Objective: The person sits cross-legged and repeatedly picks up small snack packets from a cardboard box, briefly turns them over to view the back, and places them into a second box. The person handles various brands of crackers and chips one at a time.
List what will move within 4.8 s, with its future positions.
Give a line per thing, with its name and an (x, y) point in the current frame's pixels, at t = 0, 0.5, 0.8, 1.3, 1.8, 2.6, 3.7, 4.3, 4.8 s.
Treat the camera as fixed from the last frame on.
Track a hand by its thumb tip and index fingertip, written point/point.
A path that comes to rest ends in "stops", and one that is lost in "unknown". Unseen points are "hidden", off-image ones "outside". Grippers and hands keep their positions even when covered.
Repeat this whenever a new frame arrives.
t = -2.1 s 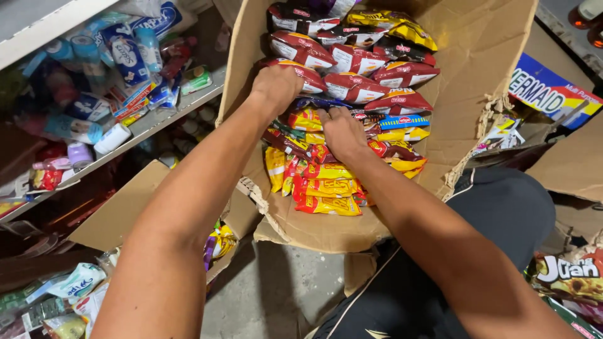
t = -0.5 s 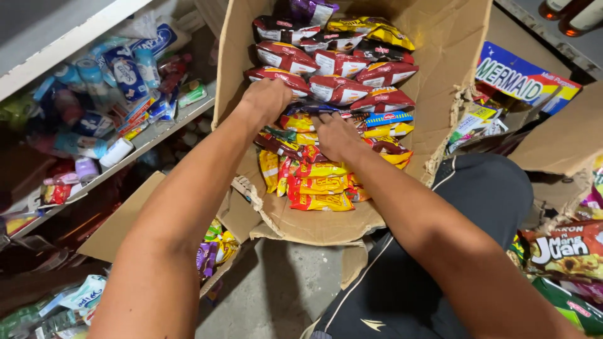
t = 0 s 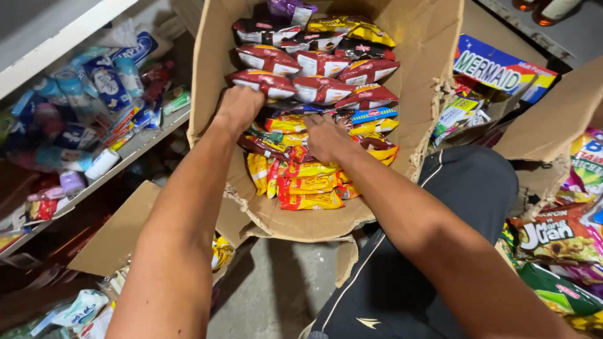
maroon Nova chips packet: (322, 91) (322, 91) (322, 91) (321, 85) (317, 82) (325, 96) (323, 87) (309, 87) (313, 89)
maroon Nova chips packet: (367, 98) (367, 98) (367, 98) (367, 98) (367, 98) (357, 102) (357, 87) (372, 89) (378, 90)
left hand: (253, 102)/(253, 105) (269, 110)/(273, 105) (278, 109)/(279, 106) (289, 105)/(287, 109) (296, 110)/(299, 107) (316, 94)/(326, 77) (302, 101)/(305, 75) (264, 84)/(270, 72) (287, 113)/(275, 108)
right hand: (311, 139)/(307, 118) (305, 145)/(305, 117) (309, 133)/(311, 121) (329, 107)/(332, 75) (333, 94)/(336, 72) (375, 103)/(375, 89) (370, 95)/(375, 81) (329, 95)/(325, 81) (342, 104)/(336, 93)

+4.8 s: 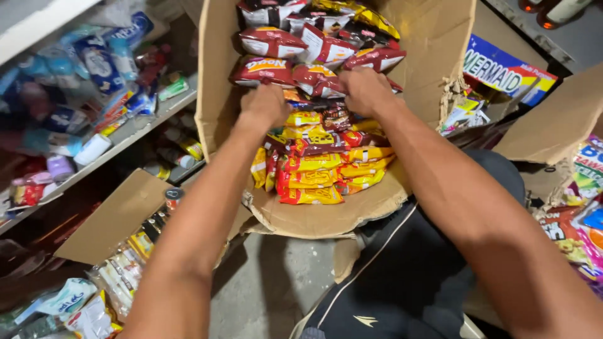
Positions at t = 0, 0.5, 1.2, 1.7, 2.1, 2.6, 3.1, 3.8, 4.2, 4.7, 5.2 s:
brown Mang Juan chicharron packet: (563, 235) (563, 235) (563, 235) (563, 235) (563, 235) (585, 251) outside outside outside outside (530, 263)
maroon Nova chips packet: (388, 87) (388, 88) hidden hidden (378, 96) stops
left hand: (290, 105)/(277, 99) (287, 102)/(286, 94) (279, 107)/(282, 98) (556, 139)/(542, 121) outside (555, 250)/(568, 228) outside outside outside outside outside
right hand: (347, 98)/(342, 87) (337, 106)/(339, 103) (361, 98)/(359, 89) outside outside (591, 269)/outside outside outside outside outside (593, 277)/(596, 281)

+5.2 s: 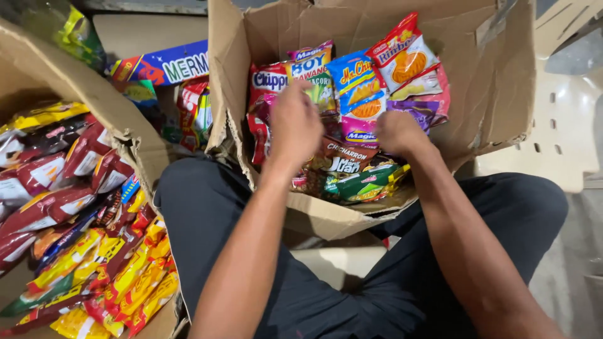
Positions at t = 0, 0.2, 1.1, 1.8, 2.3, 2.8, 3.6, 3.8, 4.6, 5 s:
pink Magic Chips packet: (360, 131) (367, 127) (366, 116) (384, 114) (393, 111) (384, 113) (143, 235) outside (4, 299) outside
pink Magic Chips packet: (265, 104) (265, 104) (265, 104) (309, 103) (323, 97) (326, 118) (309, 149) stops
left hand: (311, 106)/(308, 83) (351, 122)/(344, 107) (368, 120)/(339, 103) (297, 123)/(294, 83) (323, 96)/(309, 87) (328, 128)/(316, 102) (205, 205)/(70, 156) (133, 238)/outside (55, 279)/(8, 264) (4, 183)/outside
right hand: (371, 136)/(379, 135) (370, 141)/(393, 127) (380, 103)/(375, 99) (378, 120)/(386, 98) (393, 112)/(395, 91) (389, 110)/(402, 72) (236, 156)/(216, 128) (149, 271)/(113, 198) (89, 269)/(36, 244) (40, 147)/outside

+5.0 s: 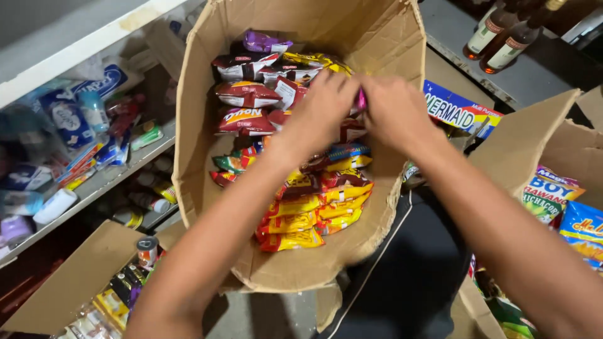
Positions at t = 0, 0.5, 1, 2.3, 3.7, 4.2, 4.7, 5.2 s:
pink Magic Chips packet: (360, 99) (347, 34) (338, 53) (329, 67) stops
pink Magic Chips packet: (504, 261) (504, 261) (504, 261) (504, 261) (530, 265) (495, 264) stops
yellow Pillows packet: outside outside outside outside outside outside outside (471, 275)
left hand: (332, 109)/(354, 79) (323, 71)/(326, 49) (329, 73)/(330, 74) (460, 99)/(464, 78) (511, 288)/(536, 255) outside/(580, 330) outside (429, 212)/(443, 214)
right hand: (370, 107)/(360, 79) (366, 47)/(363, 23) (356, 55)/(348, 42) (474, 131)/(471, 113) outside/(562, 316) outside outside outside/(565, 240)

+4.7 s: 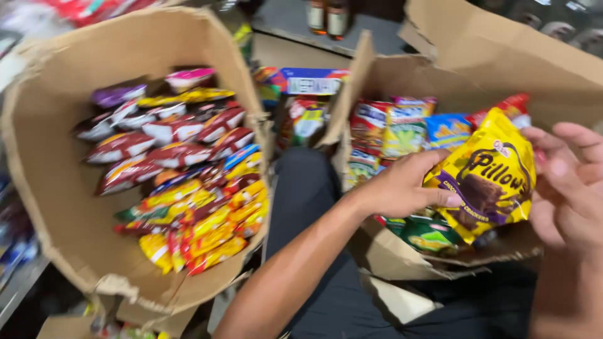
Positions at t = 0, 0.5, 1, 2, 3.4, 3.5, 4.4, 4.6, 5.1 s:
pink Magic Chips packet: (404, 177) (404, 177) (404, 177) (404, 177) (404, 177) (404, 177) (438, 168) (435, 168) (454, 164)
yellow Pillows packet: (484, 176) (286, 168) (178, 222) hidden (156, 195) stops
maroon Nova chips packet: (130, 174) (130, 174) (130, 174) (150, 165) (150, 171) stops
left hand: (458, 203)/(463, 167) (264, 155)/(287, 152) (167, 164)/(182, 152) (133, 164)/(136, 159) (216, 169)/(203, 154) (276, 148)/(262, 130) (442, 190)/(430, 153) (446, 187)/(430, 154) (447, 150)/(461, 146)
right hand: (545, 164)/(559, 129) (330, 216)/(319, 122) (213, 208)/(172, 199) (145, 200)/(145, 199) (315, 169)/(312, 157) (380, 168)/(376, 156) (476, 183)/(476, 162) (459, 183)/(456, 160) (473, 176)/(466, 154)

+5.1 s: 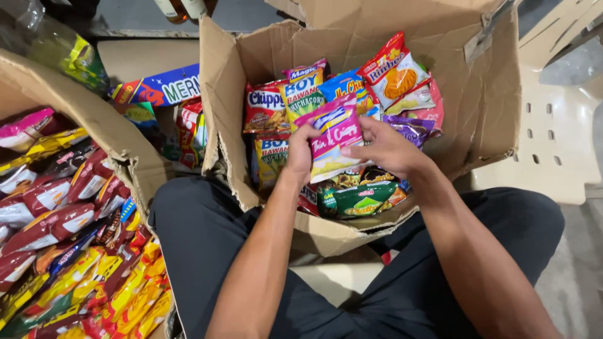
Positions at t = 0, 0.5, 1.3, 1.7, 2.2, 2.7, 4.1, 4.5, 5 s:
pink Magic Chips packet: (333, 139) (323, 119) (107, 235) (120, 268) (222, 202) (335, 88) (281, 83) (254, 114) (274, 111)
left hand: (318, 129)/(332, 120) (321, 117)/(314, 117) (79, 319)/outside outside/(38, 297) (157, 325)/(140, 221) (308, 122)/(284, 47) (232, 98)/(248, 80) (254, 128)/(250, 83) (223, 115)/(264, 95)
right hand: (344, 153)/(335, 129) (354, 147)/(366, 102) (117, 264)/(112, 195) (91, 268)/(96, 179) (208, 215)/(206, 116) (381, 123)/(357, 55) (308, 160)/(302, 156) (310, 169)/(296, 145) (319, 168)/(313, 153)

